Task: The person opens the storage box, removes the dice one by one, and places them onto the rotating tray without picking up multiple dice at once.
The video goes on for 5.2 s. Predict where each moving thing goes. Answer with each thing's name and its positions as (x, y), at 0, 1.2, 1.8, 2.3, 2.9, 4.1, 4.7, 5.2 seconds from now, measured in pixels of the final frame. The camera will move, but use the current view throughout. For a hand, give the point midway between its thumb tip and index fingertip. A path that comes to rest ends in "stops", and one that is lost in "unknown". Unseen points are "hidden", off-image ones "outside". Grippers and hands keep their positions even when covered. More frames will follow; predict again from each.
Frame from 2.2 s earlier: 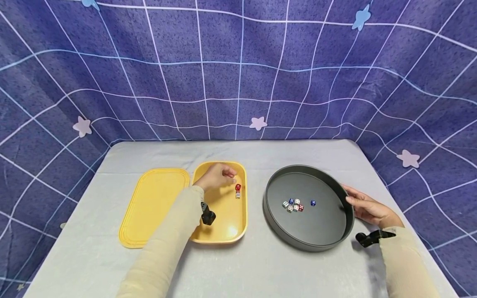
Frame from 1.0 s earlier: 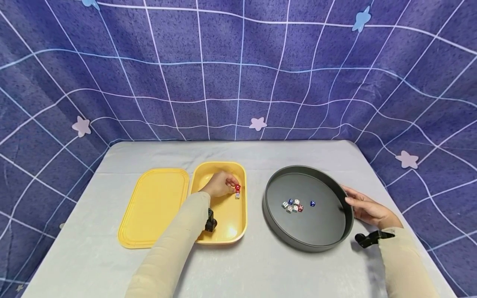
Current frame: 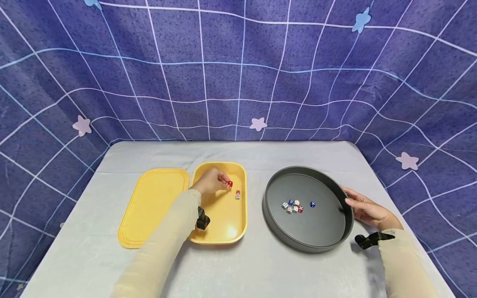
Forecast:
larger red die: (230, 184) (281, 170) (292, 189) (291, 193) hidden (281, 195) stops
left hand: (224, 186) (275, 172) (287, 190) (285, 194) (285, 193) (246, 168) (229, 181) (231, 190)

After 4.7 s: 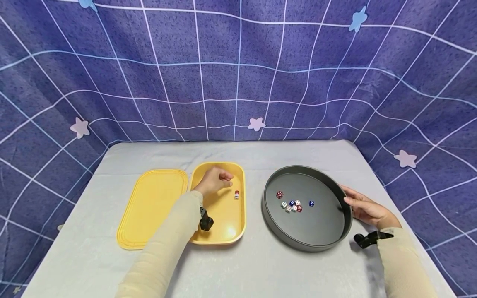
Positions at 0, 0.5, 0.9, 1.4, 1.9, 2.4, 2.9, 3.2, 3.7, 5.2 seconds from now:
small red die: (236, 192) (236, 192) (236, 192) (238, 193) (237, 192) (236, 193) (227, 187) (231, 176) (257, 171) (291, 193)
left hand: (227, 182) (229, 190) (231, 191) (232, 193) (232, 194) (231, 195) (222, 190) (226, 180) (253, 174) (286, 194)

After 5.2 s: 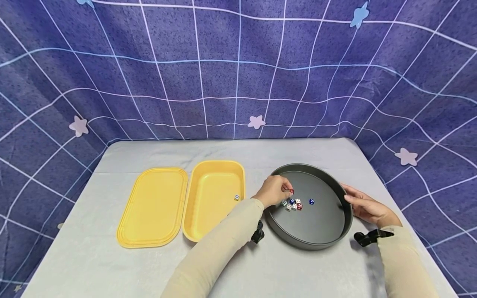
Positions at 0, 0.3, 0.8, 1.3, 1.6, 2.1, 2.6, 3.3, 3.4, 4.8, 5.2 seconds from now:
white die: (236, 197) (236, 197) (236, 197) (236, 197) (236, 197) (236, 197) (237, 197) (235, 197) (235, 196) (287, 174) (299, 182)
left hand: (286, 193) (287, 188) (274, 173) (245, 171) (231, 180) (229, 196) (230, 200) (229, 199) (228, 199) (282, 176) (295, 184)

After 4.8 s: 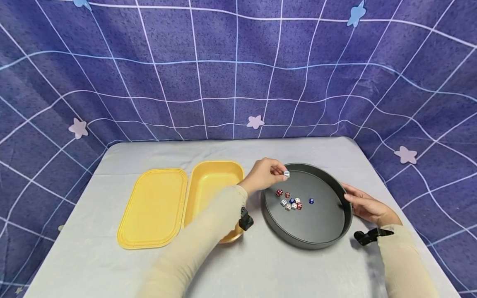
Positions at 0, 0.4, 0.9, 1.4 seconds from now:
white die: (286, 174) (298, 182) (297, 189) (296, 190)
left hand: (281, 176) (294, 184) (293, 191) (293, 189)

